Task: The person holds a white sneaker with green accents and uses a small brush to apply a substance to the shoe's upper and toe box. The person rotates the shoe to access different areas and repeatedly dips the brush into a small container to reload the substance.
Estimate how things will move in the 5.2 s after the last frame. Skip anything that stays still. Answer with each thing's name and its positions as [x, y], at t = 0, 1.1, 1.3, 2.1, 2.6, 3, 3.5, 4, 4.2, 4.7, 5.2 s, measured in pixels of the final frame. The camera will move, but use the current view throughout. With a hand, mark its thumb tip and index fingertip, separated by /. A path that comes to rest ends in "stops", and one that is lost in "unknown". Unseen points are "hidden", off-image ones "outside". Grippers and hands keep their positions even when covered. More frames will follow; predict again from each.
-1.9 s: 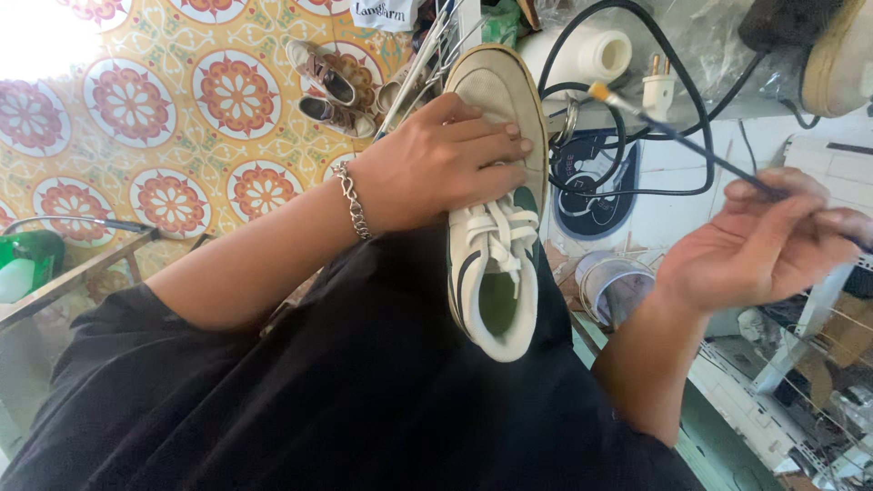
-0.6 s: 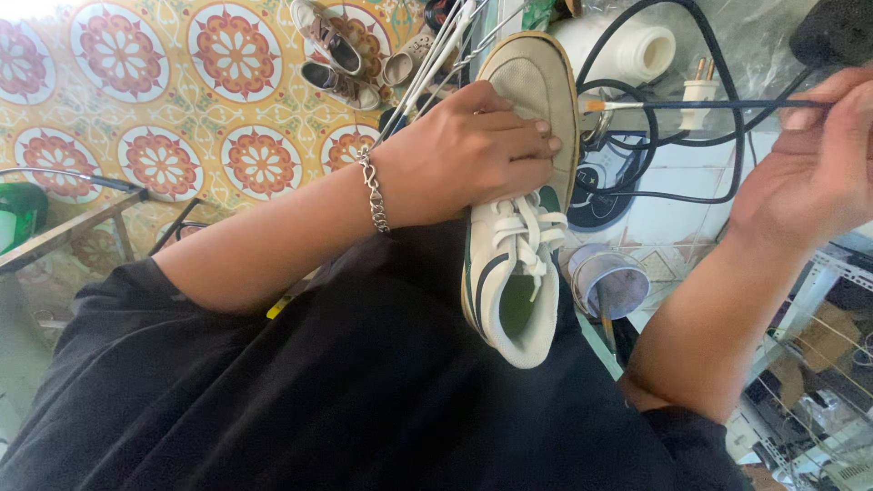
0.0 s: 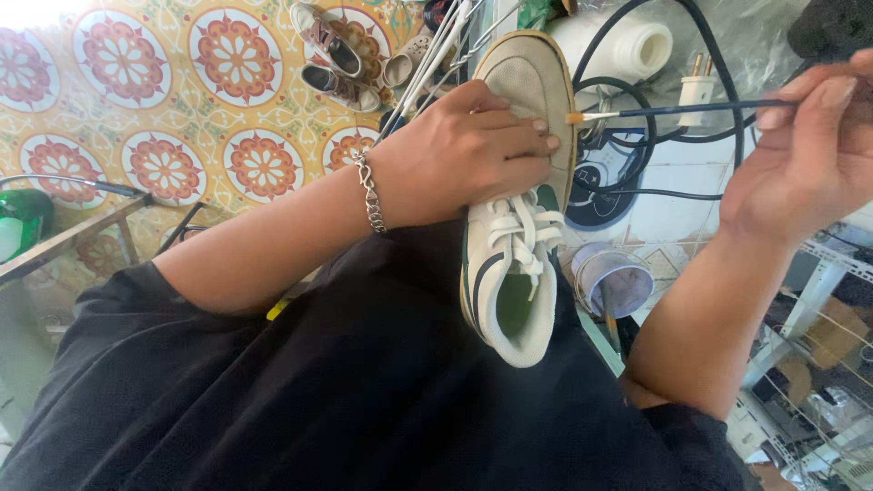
small blue-handled paintbrush: [716, 106] [734, 121] [729, 111] [737, 146] [734, 178] [727, 212] [708, 287] [731, 328] [786, 345] [599, 195] [844, 296]
left hand: [536, 156]/[528, 166] [542, 160]/[534, 166] [540, 162]/[530, 169] [530, 159]/[533, 170] [534, 174]/[532, 172] [537, 178]/[535, 171] [536, 166]/[535, 171] [541, 170]/[535, 172] [534, 171]/[546, 176] [530, 173]/[544, 176] [535, 180]/[562, 184]
right hand: [838, 88]/[850, 64] [843, 98]/[850, 87] [831, 84]/[825, 97] [850, 131]/[869, 115] [842, 186]/[864, 180] [796, 230]/[821, 234] [734, 299]/[770, 312] [780, 363]/[800, 372] [794, 344]/[782, 311] [595, 185]/[650, 132] outside/[862, 283]

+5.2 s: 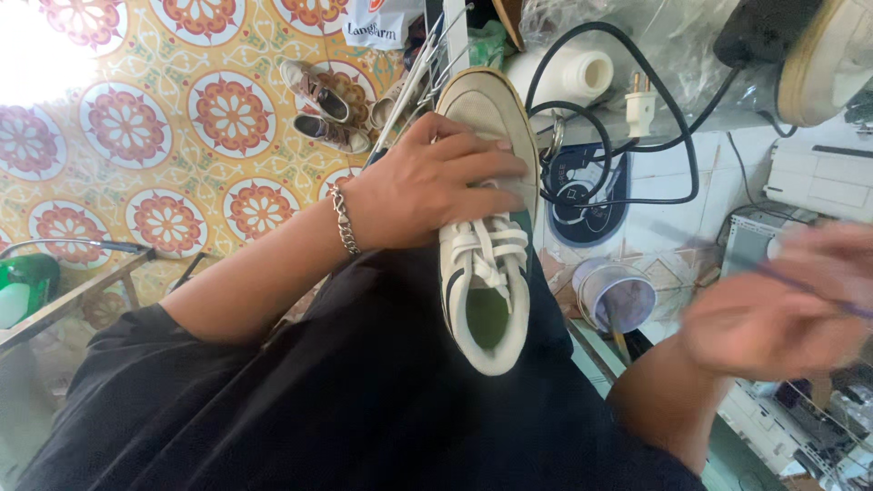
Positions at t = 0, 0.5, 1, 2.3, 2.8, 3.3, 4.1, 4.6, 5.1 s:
small blue-handled paintbrush: [777, 277] [729, 114] [628, 64] [723, 109] [711, 130] [745, 139] [769, 155] [715, 210] [683, 200]
left hand: [496, 200]/[521, 201] [504, 213]/[511, 201] [498, 206]/[511, 201] [501, 221]/[515, 203] [504, 219]/[513, 204] [508, 216]/[507, 204] [503, 217]/[514, 205] [513, 210]/[517, 198] [519, 202]/[512, 202]
right hand: [824, 303]/[794, 264] [745, 116]/[771, 78] [610, 59]/[622, 63] [770, 107]/[810, 89] [755, 128]/[749, 126] [843, 172]/[841, 157] outside/[855, 207] [773, 218]/[795, 220] [745, 197]/[754, 200]

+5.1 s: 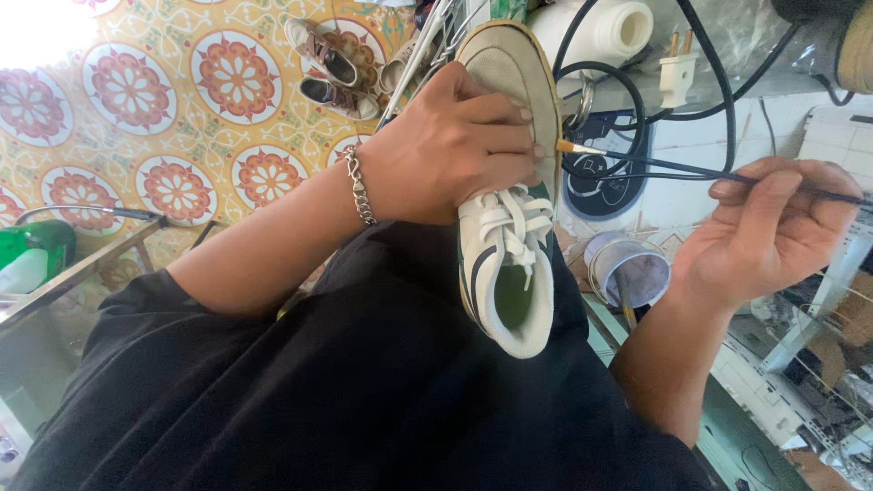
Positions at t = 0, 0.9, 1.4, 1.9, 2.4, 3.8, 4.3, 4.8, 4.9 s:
small blue-handled paintbrush: [716, 173] [718, 166] [717, 161] [725, 179] [719, 190] [573, 180] [583, 235] [839, 280] outside
left hand: [533, 175]/[526, 174] [521, 173]/[530, 167] [523, 168]/[531, 169] [522, 177]/[531, 174] [514, 170]/[530, 173] [525, 184]/[536, 174] [525, 192]/[537, 176] [459, 113]/[532, 94] [482, 117]/[521, 109]
right hand: [789, 172]/[799, 174] [809, 158]/[816, 161] [803, 153]/[804, 155] [826, 179]/[822, 187] [815, 197]/[812, 213] [569, 193]/[603, 121] [575, 234]/[592, 174] [864, 307]/outside outside

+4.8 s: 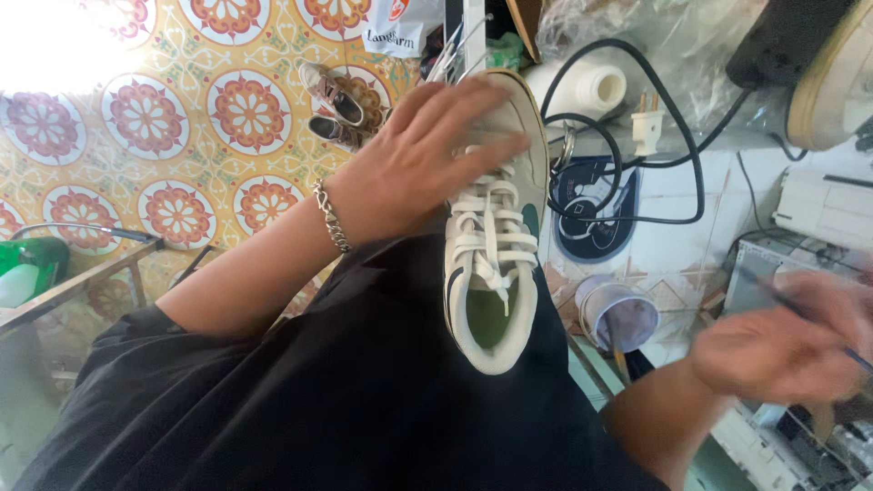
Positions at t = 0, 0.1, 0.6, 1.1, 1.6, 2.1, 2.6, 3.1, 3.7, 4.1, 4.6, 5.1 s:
small blue-handled paintbrush: [798, 311] [859, 321] [741, 129] [633, 73] [620, 86] [659, 87] [762, 126] [762, 140] [656, 153] [625, 147] [616, 161] [616, 150]
left hand: [463, 149]/[526, 136] [482, 154]/[516, 149] [490, 140]/[498, 146] [490, 142]/[506, 131] [493, 135]/[500, 130] [488, 137]/[500, 133] [486, 139]/[507, 132] [490, 140]/[505, 134] [486, 133]/[497, 133] [490, 130]/[499, 130] [488, 132]/[498, 129] [494, 139]/[502, 132]
right hand: [821, 336]/[830, 335] [867, 353]/[858, 339] [783, 126]/[827, 134] [630, 61]/[619, 66] [589, 75]/[606, 55] [686, 60]/[675, 99] [865, 132]/[833, 145] [832, 142]/[828, 158] [721, 177]/[732, 197] [682, 167]/[694, 191] [656, 176]/[682, 206] [654, 161]/[674, 184]

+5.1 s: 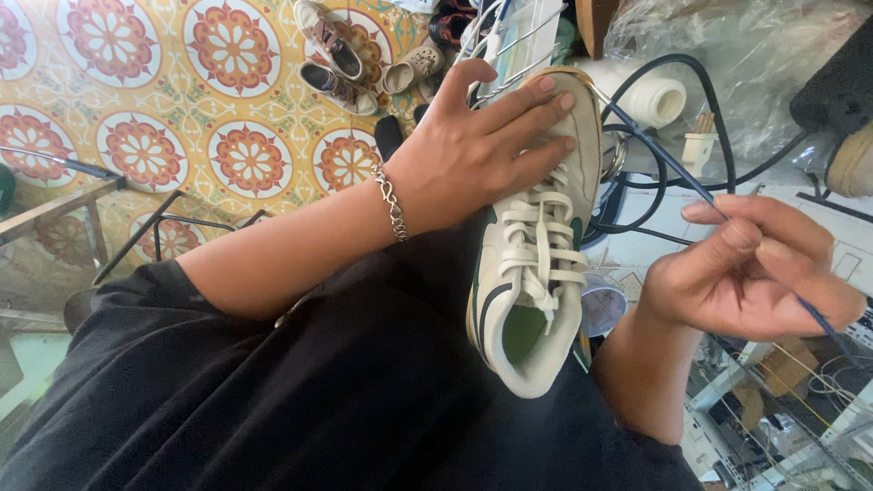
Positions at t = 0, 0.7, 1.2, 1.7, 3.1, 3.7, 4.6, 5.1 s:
small blue-handled paintbrush: [712, 202] [657, 259] [668, 249] [814, 196] [694, 122] [796, 165] [809, 214] [815, 227]
right hand: [758, 225]/[770, 251] [664, 261]/[682, 302] [695, 261]/[706, 302] outside/[846, 274] [665, 103]/[678, 89] outside outside/[860, 242] outside

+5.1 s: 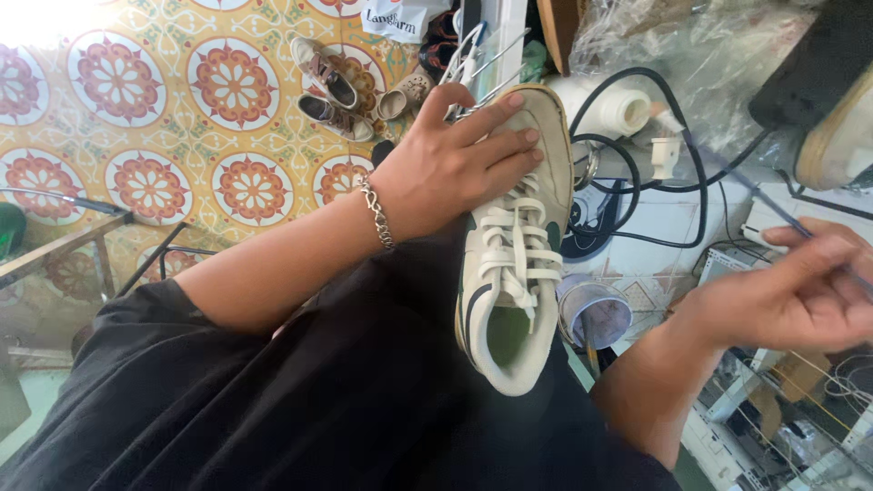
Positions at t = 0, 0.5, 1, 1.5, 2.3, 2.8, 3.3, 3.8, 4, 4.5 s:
small blue-handled paintbrush: [777, 211] [696, 192] [673, 201] [727, 212] [690, 204] [678, 210] [654, 231] [677, 228] [697, 244] [593, 199]
right hand: [851, 244]/[842, 254] [772, 237]/[774, 252] [749, 239]/[756, 261] [784, 242]/[792, 255] [742, 239]/[750, 251] [740, 255]/[745, 268] [698, 272]/[692, 294] [733, 272]/[738, 291] [768, 293]/[761, 302] [622, 168]/[574, 128]

